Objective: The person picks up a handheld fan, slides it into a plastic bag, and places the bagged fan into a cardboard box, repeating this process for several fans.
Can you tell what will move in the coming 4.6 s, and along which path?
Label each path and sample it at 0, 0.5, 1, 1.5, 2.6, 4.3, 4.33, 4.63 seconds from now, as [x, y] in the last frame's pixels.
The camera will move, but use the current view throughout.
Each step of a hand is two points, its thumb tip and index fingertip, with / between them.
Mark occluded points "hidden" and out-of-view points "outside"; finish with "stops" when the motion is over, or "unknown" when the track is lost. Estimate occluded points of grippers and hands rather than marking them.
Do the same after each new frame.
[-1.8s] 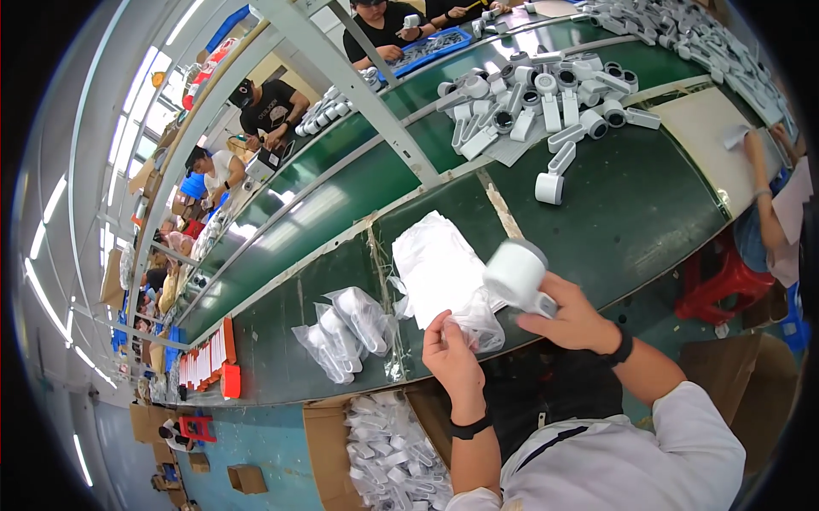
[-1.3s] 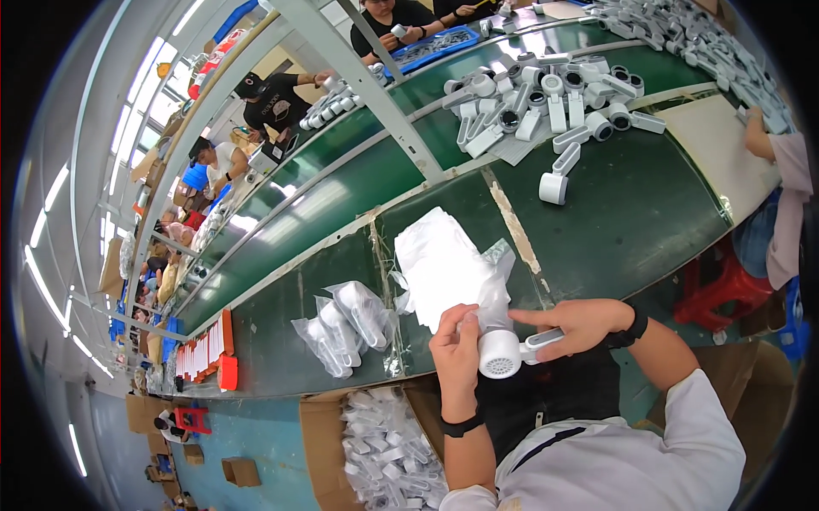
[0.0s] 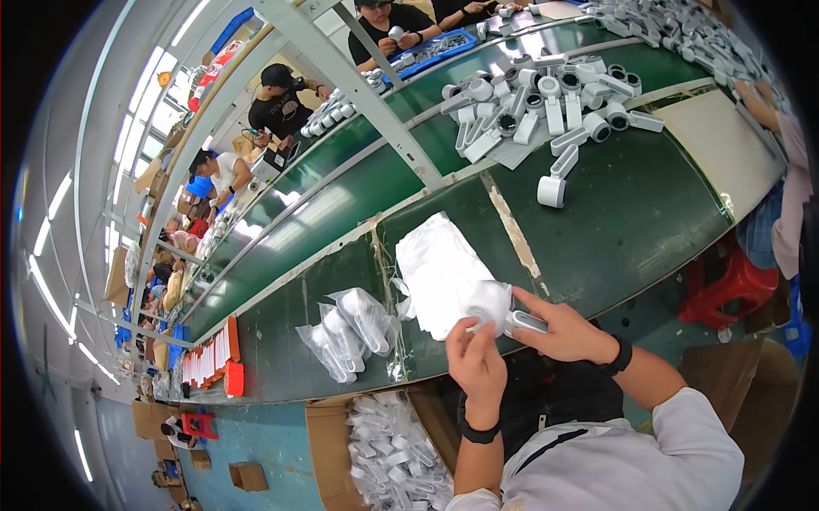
white handheld fan: [499, 309] [499, 294] [456, 326] [446, 304] [471, 291] [458, 290] [460, 287] [459, 283]
clear plastic bag: [488, 307] [501, 294] [459, 324] [447, 309] [472, 291] [458, 290] [460, 287] [459, 283]
left hand: [483, 330]/[484, 323] [483, 337]/[466, 318] [464, 350]/[481, 316] [491, 344]/[463, 316] [481, 340]/[466, 326] [480, 329]/[463, 314] stops
right hand: [520, 338]/[513, 290] [513, 312]/[518, 273] [510, 322]/[506, 314] [509, 329]/[507, 314] [494, 302]/[490, 285] [495, 282]/[484, 272] [493, 282]/[484, 273] [498, 299]/[489, 297]

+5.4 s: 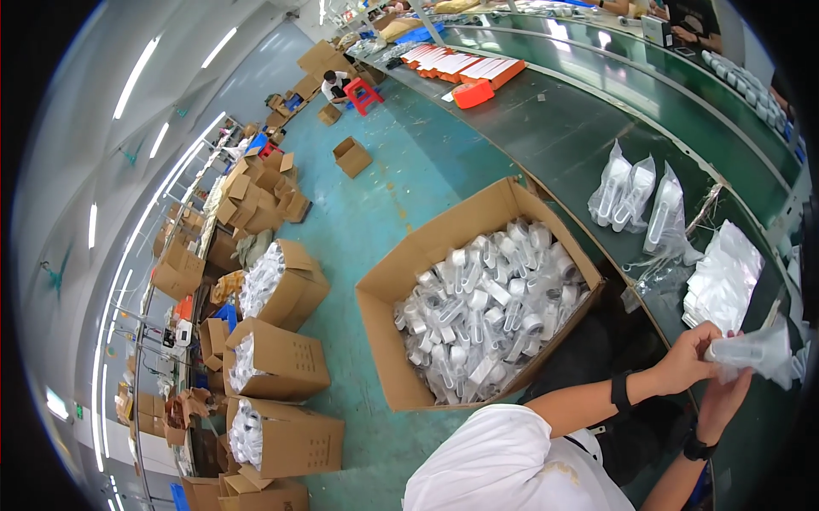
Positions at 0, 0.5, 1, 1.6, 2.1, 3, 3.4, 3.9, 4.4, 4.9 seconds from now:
white handheld fan: [755, 351] [758, 361] [754, 372] [719, 346] [662, 267] [638, 187] [627, 184] [641, 184] [624, 194] [438, 282]
clear plastic bag: [755, 351] [756, 362] [750, 371] [719, 346] [664, 265] [639, 186] [627, 183] [642, 183] [624, 193] [439, 281]
bunch of bagged white fans: [639, 198] [639, 198] [639, 198] [639, 198] [639, 198] [637, 196] [621, 188] [629, 190] [611, 203] [434, 287]
left hand: [713, 369]/[720, 344] [718, 359]/[721, 356] [697, 360]/[703, 361] [688, 380]/[713, 329] [645, 286]/[652, 274] [656, 221]/[627, 186] [628, 217]/[603, 189] [641, 216]/[619, 197] [618, 232]/[599, 216] [451, 314]/[423, 308]
right hand: [753, 365]/[746, 337] [748, 375]/[750, 363] [747, 385]/[749, 373] [703, 368]/[709, 353] [697, 360]/[719, 339] [692, 366]/[695, 365] [692, 368]/[695, 367] [697, 371]/[700, 369] stops

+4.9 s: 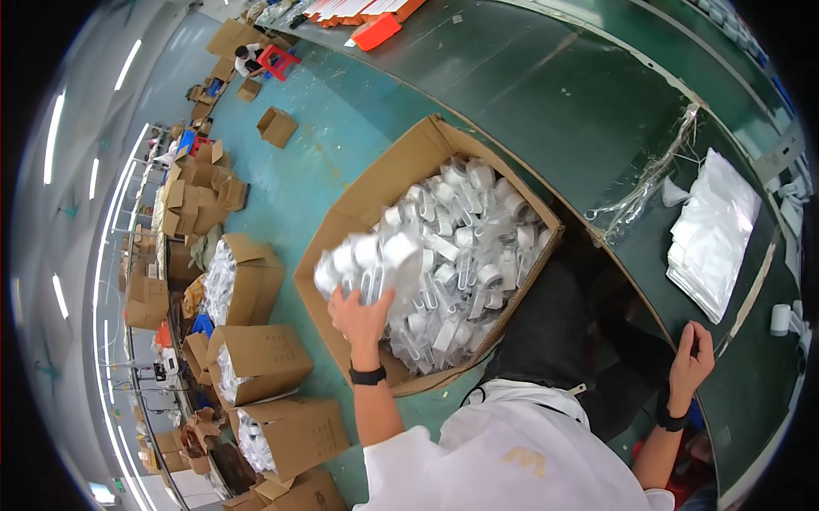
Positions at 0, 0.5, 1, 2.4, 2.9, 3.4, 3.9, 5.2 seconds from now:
bunch of bagged white fans: [365, 266] [416, 346] [423, 348] [427, 358] [427, 358] [427, 358] hidden hidden
left hand: [390, 293]/[360, 291] [409, 374]/[394, 359] [412, 366]/[401, 357] [400, 361]/[394, 360] [379, 339]/[369, 332] [395, 357]/[384, 358] [401, 269]/[395, 263] [690, 258]/[689, 248]
right hand: [691, 328]/[691, 325] [690, 328]/[690, 325] [691, 329]/[690, 326] [693, 331]/[694, 327] [689, 328]/[691, 324] [688, 327]/[688, 325] [680, 325]/[682, 325] [768, 350]/[776, 345]

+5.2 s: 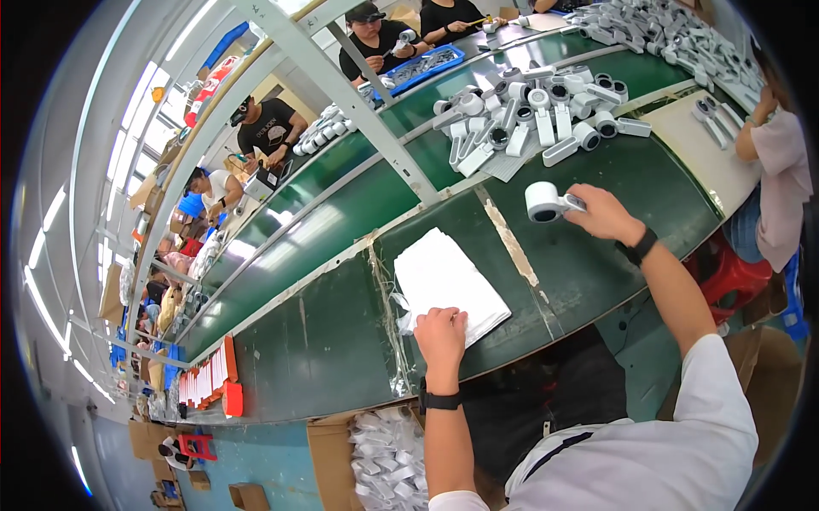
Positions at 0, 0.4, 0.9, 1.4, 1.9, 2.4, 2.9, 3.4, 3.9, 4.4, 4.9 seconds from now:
white handheld fan: [552, 203] [551, 268] [517, 280] [510, 263] [529, 260] [496, 269] [522, 269] [522, 335] [512, 305] [512, 278] [441, 318]
clear plastic bag: hidden [453, 301] [480, 314] [483, 308] [500, 309] [500, 318] [498, 312] [503, 304] [502, 308] [515, 284] [451, 316]
left hand: [462, 315]/[456, 313] [446, 305]/[444, 306] [483, 308]/[479, 302] [459, 310]/[458, 302] [478, 304]/[470, 293] [476, 313]/[463, 297] [464, 305]/[462, 298] [479, 304]/[478, 297] [487, 304]/[482, 301] [530, 335]/[528, 327] [459, 334]/[453, 313]
right hand: [571, 215]/[570, 200] [562, 281]/[559, 270] [510, 320]/[522, 286] [507, 298]/[515, 273] [519, 305]/[530, 270] [497, 307]/[504, 276] [522, 307]/[528, 271] [542, 339]/[515, 297] [519, 315]/[509, 289] [520, 289]/[512, 263] [509, 310]/[498, 297]

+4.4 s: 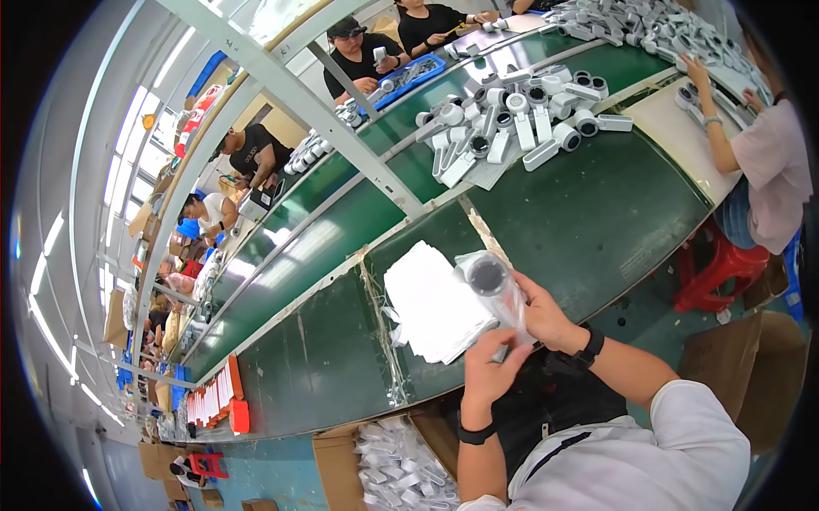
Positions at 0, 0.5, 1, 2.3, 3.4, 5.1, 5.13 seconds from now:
white handheld fan: [494, 287] [424, 330] [341, 370] [351, 369] stops
clear plastic bag: [495, 294] [433, 328] [347, 370] stops
white handheld fan: [555, 144] [555, 144] [555, 144] [531, 241] [513, 288] [497, 299] [499, 297]
clear plastic bag: hidden hidden [483, 322] [470, 314] [477, 327] [497, 298] [501, 298]
left hand: [518, 341]/[515, 333] [447, 344]/[441, 324] [351, 384]/[337, 387] [457, 331]/[450, 318] [451, 331]/[458, 332] [518, 334]/[515, 327] [522, 335]/[519, 329]
right hand: [505, 296]/[497, 271] [495, 318]/[484, 306] [523, 212]/[527, 196] [523, 303]/[517, 269] [503, 333]/[505, 305] [510, 323]/[510, 279] [510, 317]/[514, 270]

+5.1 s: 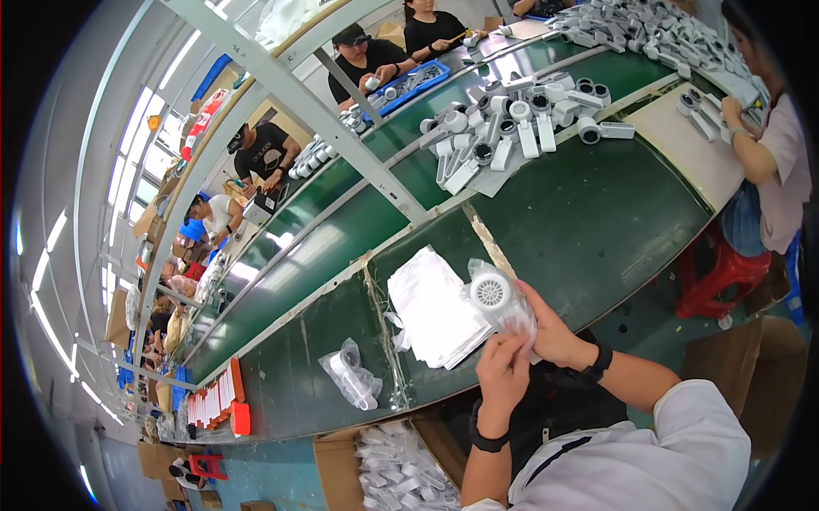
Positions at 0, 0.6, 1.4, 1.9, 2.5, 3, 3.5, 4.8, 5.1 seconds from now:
white handheld fan: [499, 304] [465, 327] [340, 383] stops
clear plastic bag: [500, 305] [471, 332] [338, 382] stops
white handheld fan: [601, 132] [601, 132] [601, 132] [603, 130] [572, 153] [490, 309] [498, 291] [499, 304] [513, 314]
clear plastic bag: hidden hidden hidden hidden [444, 315] [477, 340] [477, 336] [466, 336] [471, 333]
left hand: [521, 342]/[518, 336] [483, 357]/[476, 334] [346, 406]/[333, 409] [462, 338]/[450, 328] [446, 329]/[443, 327] [476, 332]/[479, 329] [466, 339]/[465, 333] [442, 340]/[448, 330] [443, 336]/[448, 331]
right hand: [510, 325]/[514, 278] [493, 338]/[491, 319] [564, 210]/[567, 193] [625, 141]/[616, 119] [581, 173]/[584, 163] [488, 347]/[488, 320] [497, 326]/[497, 311] [499, 336]/[498, 313] [521, 347]/[516, 322]

